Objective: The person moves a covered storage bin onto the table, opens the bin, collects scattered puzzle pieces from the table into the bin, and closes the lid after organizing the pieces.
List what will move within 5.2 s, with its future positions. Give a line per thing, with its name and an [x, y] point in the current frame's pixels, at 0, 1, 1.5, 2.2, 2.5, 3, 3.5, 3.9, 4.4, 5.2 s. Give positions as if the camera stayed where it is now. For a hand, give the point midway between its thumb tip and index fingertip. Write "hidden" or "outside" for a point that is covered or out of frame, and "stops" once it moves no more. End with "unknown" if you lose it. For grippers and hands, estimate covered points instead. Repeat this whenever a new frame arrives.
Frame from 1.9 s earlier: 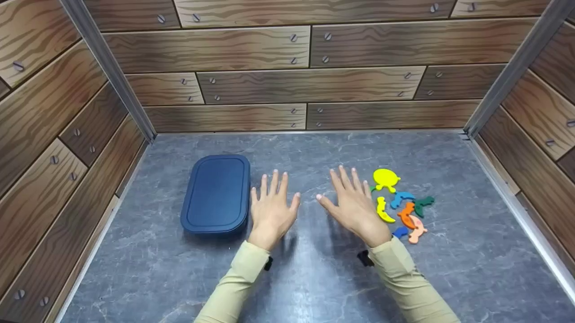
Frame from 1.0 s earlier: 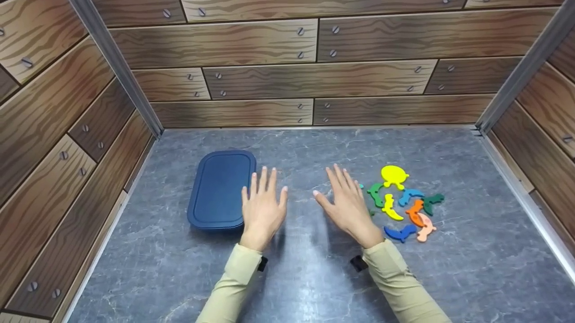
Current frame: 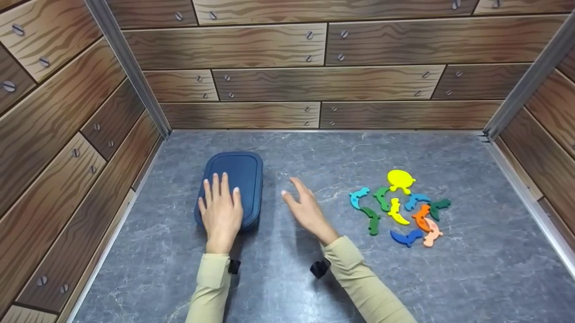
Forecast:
dark blue plastic bin: [232, 196] [232, 196] [231, 196] [231, 196] [231, 196] [233, 197] [237, 199] [243, 200] [250, 200] [263, 201]
dark blue bin lid: [231, 189] [231, 189] [230, 189] [230, 189] [230, 189] [233, 190] [237, 191] [244, 192] [250, 193] [263, 194]
right hand: [295, 187] [270, 196] [266, 199] [264, 201] [264, 201] [266, 202] [272, 203] [279, 205] [285, 206] [297, 207]

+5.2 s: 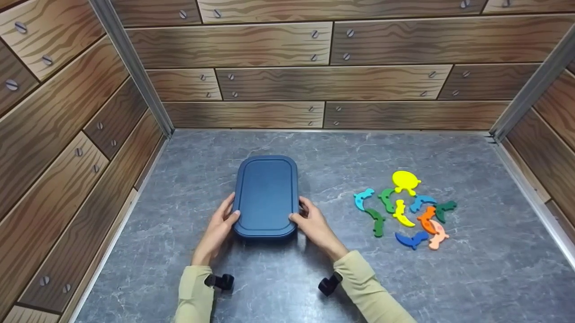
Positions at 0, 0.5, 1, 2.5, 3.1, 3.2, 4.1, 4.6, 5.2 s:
dark blue plastic bin: [267, 202] [272, 202] [276, 204] [295, 206] [303, 206] [305, 206] [312, 207] stops
dark blue bin lid: [267, 195] [272, 196] [275, 197] [295, 200] [303, 200] [305, 200] [312, 201] stops
left hand: [247, 205] [252, 206] [256, 207] [275, 210] [283, 210] [285, 210] [291, 211] stops
right hand: [301, 208] [306, 209] [310, 211] [331, 213] [339, 214] [340, 214] [347, 214] [348, 215] [352, 216]

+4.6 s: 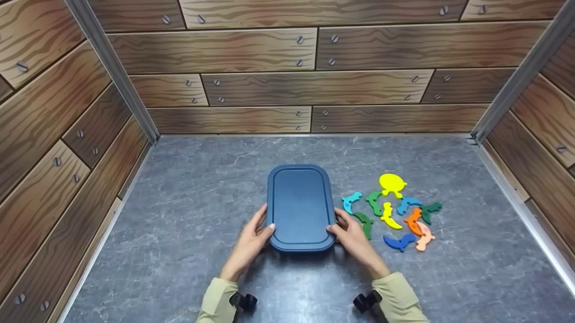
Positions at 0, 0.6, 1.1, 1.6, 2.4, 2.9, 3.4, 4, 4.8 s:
left hand: [280, 217] [283, 217] [285, 219] [285, 219] [293, 238] [292, 236] [292, 237] [292, 233] [287, 227]
right hand: [336, 219] [340, 220] [343, 221] [343, 220] [344, 229] stops

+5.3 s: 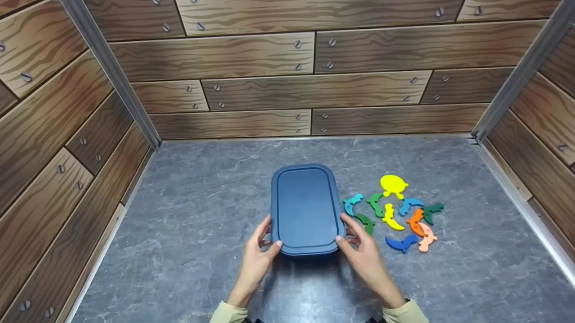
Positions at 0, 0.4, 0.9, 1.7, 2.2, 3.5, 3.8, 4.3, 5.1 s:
dark blue bin lid: [305, 208] [302, 207] [295, 207] [282, 206] [269, 205] [243, 206] [238, 206] [229, 207] [223, 211]
left hand: [285, 230] [280, 231] [273, 231] [259, 229] [247, 229] [221, 232] [216, 231] [208, 232] [204, 234]
right hand: [344, 227] [342, 227] [336, 225] [322, 224] [312, 222] [285, 221] [279, 222] [268, 225] [260, 233]

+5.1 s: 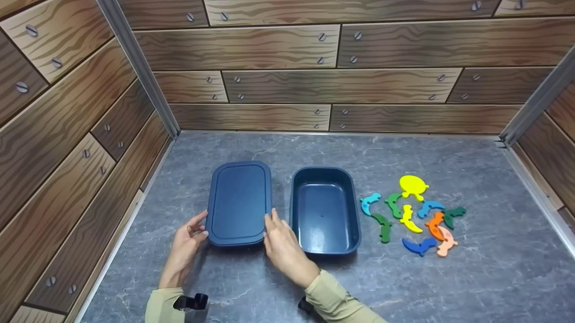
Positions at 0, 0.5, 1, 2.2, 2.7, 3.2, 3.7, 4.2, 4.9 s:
left hand: [219, 225] [221, 228] [224, 230] [230, 232] [234, 231] [250, 222] [272, 221] [294, 224] [305, 219]
right hand: [275, 227] [274, 231] [274, 233] [273, 240] [265, 238] [266, 236] [289, 228] [324, 225] [361, 225]

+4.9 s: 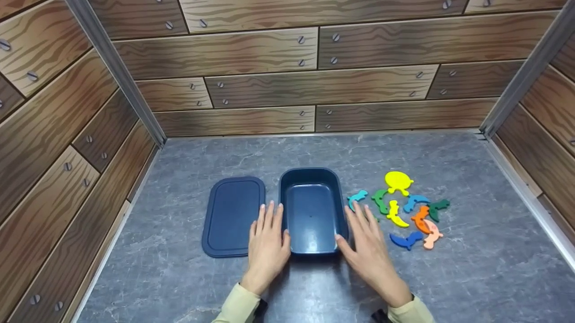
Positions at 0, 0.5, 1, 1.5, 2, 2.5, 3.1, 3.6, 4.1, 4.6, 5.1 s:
right hand: [348, 223] [365, 226] [381, 223] [386, 213] [377, 214] [378, 215] [380, 217] [383, 221] [383, 222] [382, 220] [381, 216]

